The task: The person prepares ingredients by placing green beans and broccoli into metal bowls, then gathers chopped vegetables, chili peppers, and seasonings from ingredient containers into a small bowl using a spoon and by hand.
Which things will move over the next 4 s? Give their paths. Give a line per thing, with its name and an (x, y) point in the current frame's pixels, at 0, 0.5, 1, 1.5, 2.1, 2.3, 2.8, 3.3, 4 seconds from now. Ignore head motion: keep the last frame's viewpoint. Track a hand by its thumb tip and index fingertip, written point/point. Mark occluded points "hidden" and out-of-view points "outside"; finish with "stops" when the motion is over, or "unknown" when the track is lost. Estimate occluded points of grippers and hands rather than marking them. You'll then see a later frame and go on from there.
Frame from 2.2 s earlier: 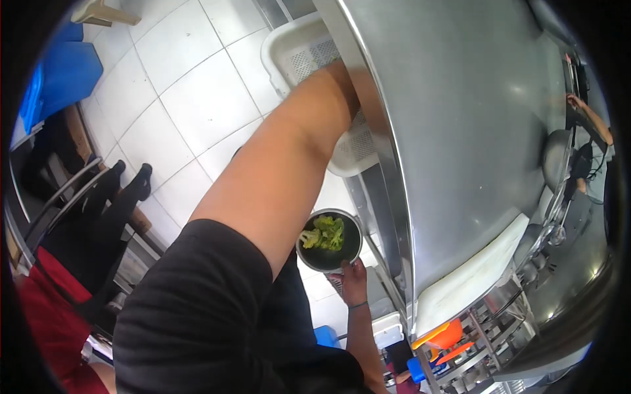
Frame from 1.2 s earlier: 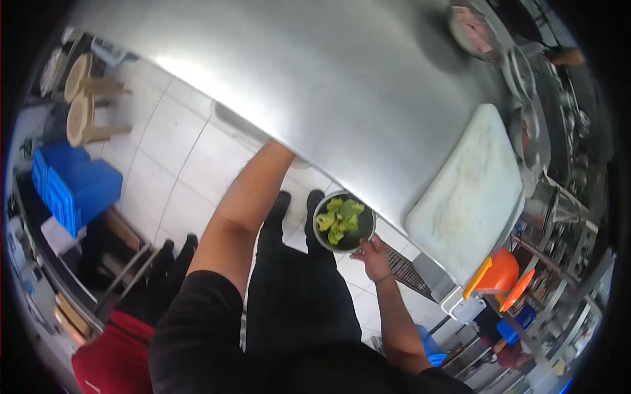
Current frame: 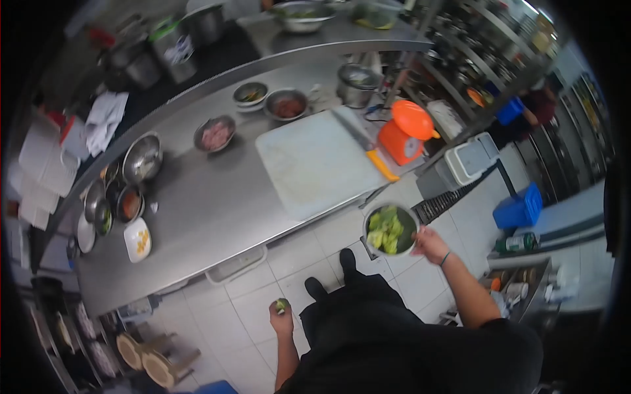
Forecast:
metal bowl of broccoli: (391, 230) (428, 116) (420, 117) (420, 117) (420, 117) (420, 117) (420, 117) (409, 117) (363, 154)
broccoli floret: (281, 306) (287, 274) (371, 239) (374, 232) (388, 232) (401, 201) (434, 109) hidden hidden
left hand: (287, 305)/(278, 301) (297, 273)/(280, 268) (381, 244)/(365, 237) (384, 235)/(367, 227) (398, 237)/(380, 229) (411, 206)/(393, 196) (439, 119)/(429, 102) (416, 111)/(399, 102) (353, 172)/(353, 178)
right hand: (414, 234)/(414, 234) (441, 129)/(439, 129) (461, 136)/(455, 142) (456, 248)/(453, 251) (460, 249)/(458, 251) (462, 243)/(459, 246) (454, 261)/(451, 264) (456, 253)/(453, 255) (449, 235)/(447, 239)

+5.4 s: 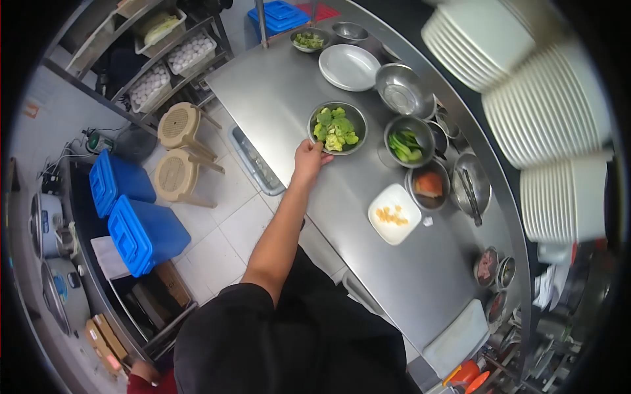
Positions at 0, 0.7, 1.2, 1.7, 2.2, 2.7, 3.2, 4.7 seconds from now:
metal bowl of broccoli: (337, 128) (318, 94) stops
small steel bowl: (350, 33) hidden hidden hidden (457, 389) outside outside outside
left hand: (321, 143)/(319, 148) (345, 49)/(344, 44) (343, 49)/(343, 46) (354, 68)/(357, 63) (431, 373)/(435, 376) outside outside outside
right hand: (393, 357)/(391, 357) (364, 367)/(362, 369) (347, 380)/(344, 380) (359, 373)/(357, 374) outside/(426, 391) outside outside outside

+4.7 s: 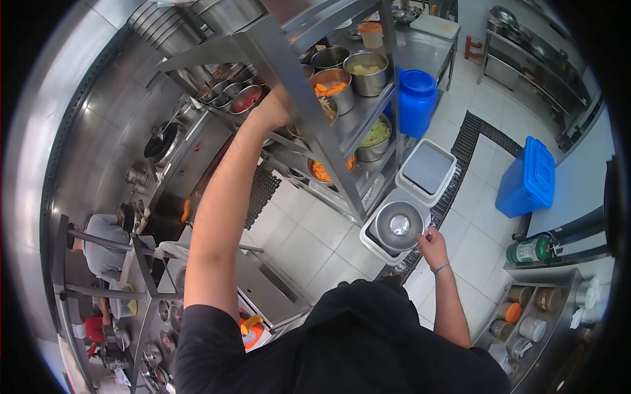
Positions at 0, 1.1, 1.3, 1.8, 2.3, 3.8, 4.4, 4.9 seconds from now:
small steel bowl: (399, 225) (315, 253) (297, 282) (228, 393) (190, 382) (151, 348) hidden hidden
small steel bowl: hidden hidden hidden hidden hidden (232, 141) (246, 130) (239, 128)
pinch of pale ginger strips: hidden (319, 250) (309, 270) (248, 375) (196, 382) hidden hidden hidden
left hand: (312, 103)/(311, 93) (312, 257)/(310, 245) (295, 282)/(292, 278) (241, 379)/(240, 375) (194, 386)/(198, 384) (232, 218)/(232, 215) (250, 132)/(242, 134) (240, 130)/(238, 129)
right hand: (419, 236)/(424, 239) (347, 245)/(354, 248) (332, 268)/(340, 269) (268, 358)/(271, 355) (387, 338)/(393, 336) (307, 229)/(308, 226) (260, 168)/(262, 166) (253, 153)/(257, 153)

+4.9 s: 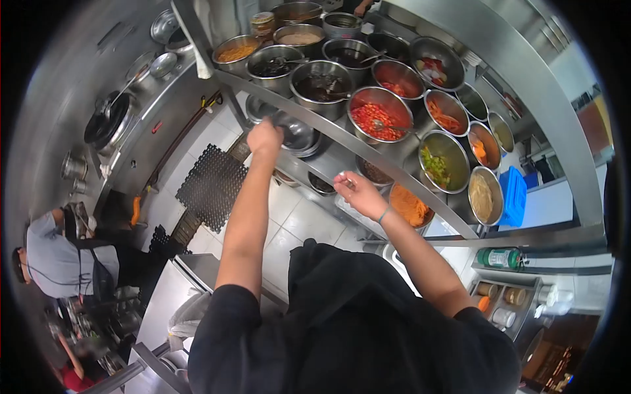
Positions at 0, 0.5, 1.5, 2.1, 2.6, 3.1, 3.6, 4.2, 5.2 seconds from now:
small steel bowl: (293, 131) (315, 196) (301, 193) (339, 221) (354, 213) (348, 208) (349, 211) (342, 213) (342, 212)
pinch of chopped green vegetables: hidden hidden hidden hidden hidden (456, 169) (339, 195) (322, 211) (324, 209)
left hand: (277, 128)/(269, 125) (275, 200)/(270, 203) (262, 210)/(260, 206) (442, 187)/(446, 175) (432, 175)/(440, 164) (451, 178)/(450, 173) (343, 207)/(342, 200) (330, 198)/(328, 192) (401, 135)/(399, 126)
right hand: (337, 186)/(338, 185) (327, 196)/(329, 195) (319, 178)/(309, 191) (326, 204)/(331, 207) (340, 207)/(347, 211) (340, 204)/(347, 207) (345, 206)/(350, 210) (340, 208)/(347, 211) (345, 207)/(353, 209)

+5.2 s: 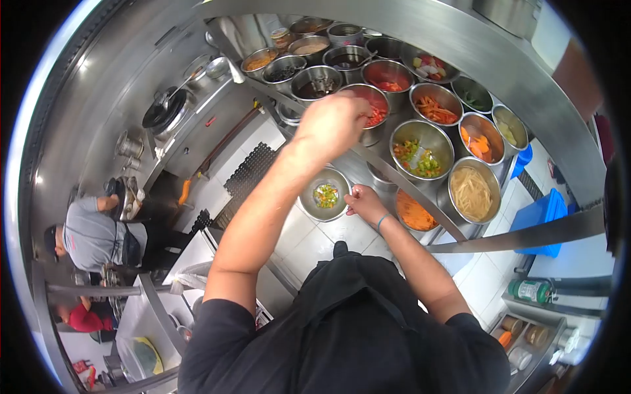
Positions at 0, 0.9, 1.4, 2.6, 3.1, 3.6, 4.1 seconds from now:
small steel bowl: (325, 194) (327, 193) (327, 191) (329, 195) (330, 194) (325, 191) (313, 190)
metal chili spoon: hidden hidden hidden hidden (349, 117) (332, 117) (299, 189)
pinch of chopped green vegetables: (325, 197) (327, 195) (327, 193) (330, 197) (331, 196) (326, 194) (311, 195)
left hand: (363, 120)/(364, 113) (347, 107)/(348, 102) (354, 120)/(339, 115) (351, 117)/(342, 117) (363, 107)/(345, 115) (329, 117)/(315, 133) (291, 191)/(284, 191)
right hand: (345, 197)/(353, 201) (347, 197)/(354, 201) (346, 196)/(353, 199) (348, 198)/(354, 202) (349, 198)/(355, 202) (345, 196)/(351, 199) (333, 194)/(340, 197)

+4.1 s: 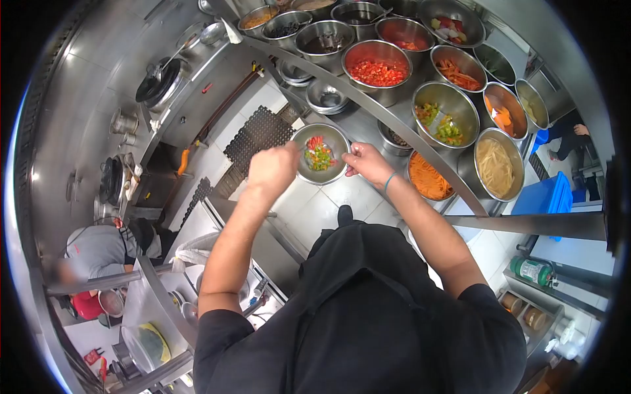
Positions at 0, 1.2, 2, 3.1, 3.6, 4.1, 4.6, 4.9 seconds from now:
small steel bowl: (320, 154) (318, 151) (326, 150) (327, 144) (327, 142) (275, 85) (259, 72) (255, 86)
metal chili spoon: (306, 153) (364, 77) stops
metal seasoning spoon: hidden hidden hidden (256, 21) (254, 18) (247, 20) (222, 47) (245, 96)
pinch of chopped green vegetables: (318, 159) (319, 157) (326, 154) (326, 148) (326, 146) (275, 90) (259, 78) hidden
left hand: (297, 154)/(289, 155) outside/(270, 1) (277, 1)/(265, 6) (254, 23)/(253, 23) (249, 24)/(250, 21) (243, 31)/(246, 24) (216, 66)/(218, 56) (226, 95)/(235, 91)
right hand: (343, 158)/(350, 161) (339, 156)/(346, 159) (346, 153)/(353, 157) (346, 149)/(352, 153) (346, 146)/(351, 150) (294, 91)/(301, 95) (276, 76)/(282, 79) (272, 88)/(278, 91)

